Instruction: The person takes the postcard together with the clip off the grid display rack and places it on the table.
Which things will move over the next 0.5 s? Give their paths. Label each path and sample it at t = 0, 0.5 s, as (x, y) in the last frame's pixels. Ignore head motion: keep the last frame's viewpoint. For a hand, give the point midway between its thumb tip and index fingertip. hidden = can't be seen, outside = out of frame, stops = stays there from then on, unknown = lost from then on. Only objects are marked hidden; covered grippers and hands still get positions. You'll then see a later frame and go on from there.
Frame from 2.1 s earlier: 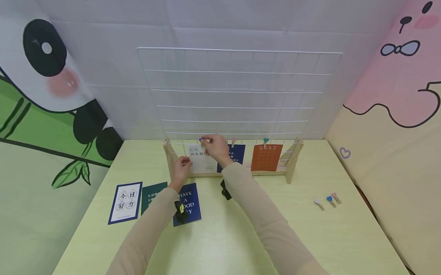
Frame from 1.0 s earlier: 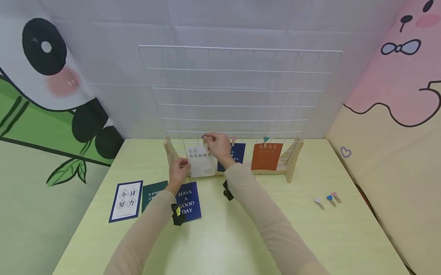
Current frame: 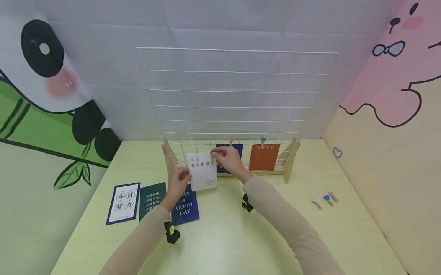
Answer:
purple heart clip: (212, 155) (223, 163)
right hand: (206, 152) (216, 161)

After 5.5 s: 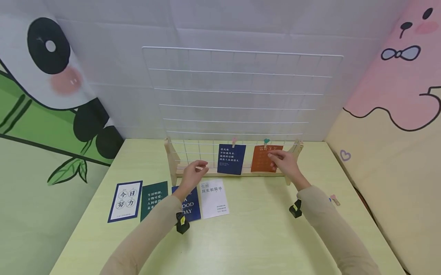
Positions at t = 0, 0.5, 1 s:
left hand: (202, 165) (206, 162) (211, 159)
right hand: (262, 154) (248, 149) (241, 144)

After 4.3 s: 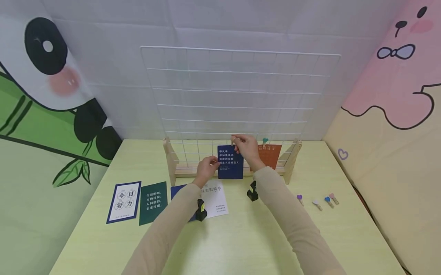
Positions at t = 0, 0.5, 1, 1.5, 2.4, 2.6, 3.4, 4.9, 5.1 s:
navy postcard with Chinese text: (230, 162) (229, 166) (231, 169) (232, 174) (238, 186) (239, 188) (240, 195) stops
pink heart clip: (233, 141) (232, 141) (234, 144) (237, 147) (250, 163) (256, 165) (280, 181) (292, 202) (292, 202)
left hand: (214, 162) (212, 166) (214, 169) (215, 175) (220, 186) (221, 188) (222, 194) stops
right hand: (227, 137) (226, 139) (229, 141) (231, 143) (244, 159) (249, 162) (273, 178) (283, 198) (283, 198)

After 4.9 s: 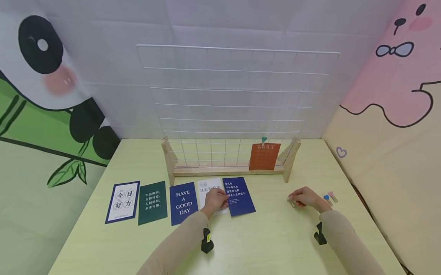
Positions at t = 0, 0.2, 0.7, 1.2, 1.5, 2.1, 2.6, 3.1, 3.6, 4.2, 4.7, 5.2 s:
left hand: (222, 195) (221, 195) (219, 192) (210, 179) (207, 172) (211, 164) (222, 162) (234, 160) (240, 154) (244, 151) stops
right hand: (282, 197) (282, 197) (284, 196) (286, 183) (283, 169) (273, 154) (266, 143) (265, 138) (260, 138) (257, 138) stops

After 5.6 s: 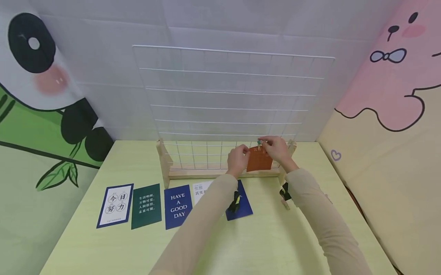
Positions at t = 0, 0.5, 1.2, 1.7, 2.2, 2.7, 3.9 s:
orange postcard: (259, 159) (260, 161) (259, 163) (261, 169) (262, 182) (263, 195) (265, 203)
teal heart clip: (259, 144) (259, 144) (259, 142) (260, 143) (267, 154) (278, 169) (286, 193)
left hand: (243, 152) (243, 151) (241, 151) (241, 156) (239, 169) (239, 182) (241, 190)
right hand: (253, 141) (253, 140) (254, 139) (254, 139) (262, 151) (271, 166) (279, 189)

